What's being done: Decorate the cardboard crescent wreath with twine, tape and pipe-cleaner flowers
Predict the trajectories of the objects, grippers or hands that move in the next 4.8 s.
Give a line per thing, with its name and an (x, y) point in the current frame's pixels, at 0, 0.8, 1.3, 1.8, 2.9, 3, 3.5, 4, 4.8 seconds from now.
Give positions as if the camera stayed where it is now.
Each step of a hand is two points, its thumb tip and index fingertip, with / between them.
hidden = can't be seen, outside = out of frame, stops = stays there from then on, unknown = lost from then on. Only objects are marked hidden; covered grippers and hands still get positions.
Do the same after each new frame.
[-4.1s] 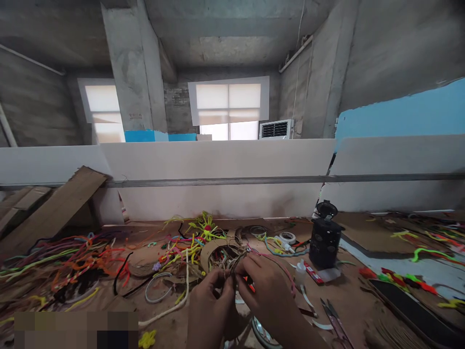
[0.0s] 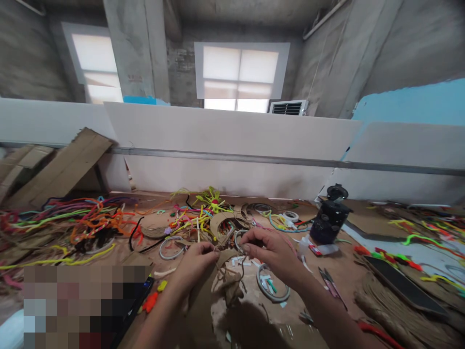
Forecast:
cardboard crescent wreath with twine and hanging star: (201, 301) (203, 299) (212, 306) (211, 305) (210, 301) (210, 301) (211, 303) (211, 304) (213, 296)
left hand: (221, 256)/(219, 260) (222, 258)/(221, 257) (234, 269)/(233, 262) (236, 268)/(234, 261) (229, 258)/(224, 258) stops
right hand: (243, 246)/(243, 250) (250, 243)/(250, 246) (257, 236)/(257, 238) (256, 231)/(256, 233) (243, 254)/(244, 259) (243, 254)/(243, 259) (242, 256)/(242, 262) (241, 256)/(241, 263) (243, 259)/(238, 261)

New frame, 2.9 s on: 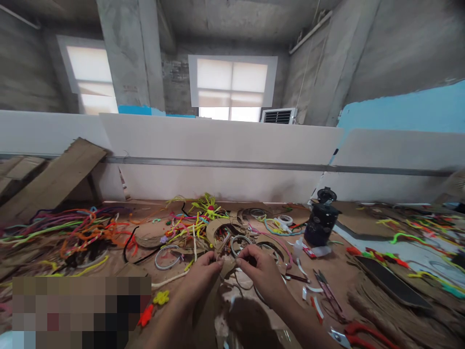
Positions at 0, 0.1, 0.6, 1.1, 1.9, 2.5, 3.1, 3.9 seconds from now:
cardboard crescent wreath with twine and hanging star: (207, 310) (207, 310) (208, 312) (209, 314) (210, 305) (205, 301) (204, 301) (209, 305)

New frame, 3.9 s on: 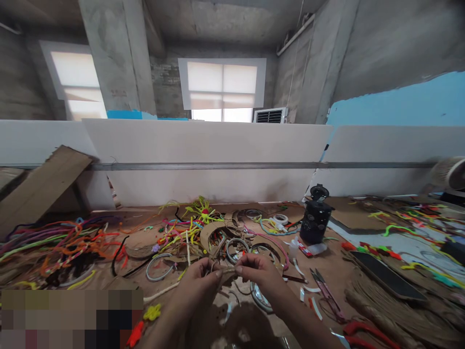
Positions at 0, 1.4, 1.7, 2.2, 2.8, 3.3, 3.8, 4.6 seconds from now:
cardboard crescent wreath with twine and hanging star: (202, 318) (212, 326) (202, 322) (203, 322) (190, 314) (182, 299) (203, 280) (221, 269)
right hand: (236, 270)/(237, 272) (230, 276)/(236, 277) (235, 273)/(236, 275) (235, 273)/(235, 275) (239, 258)/(236, 266) (242, 259)/(240, 257) (249, 253)/(244, 247) (261, 243)/(254, 239)

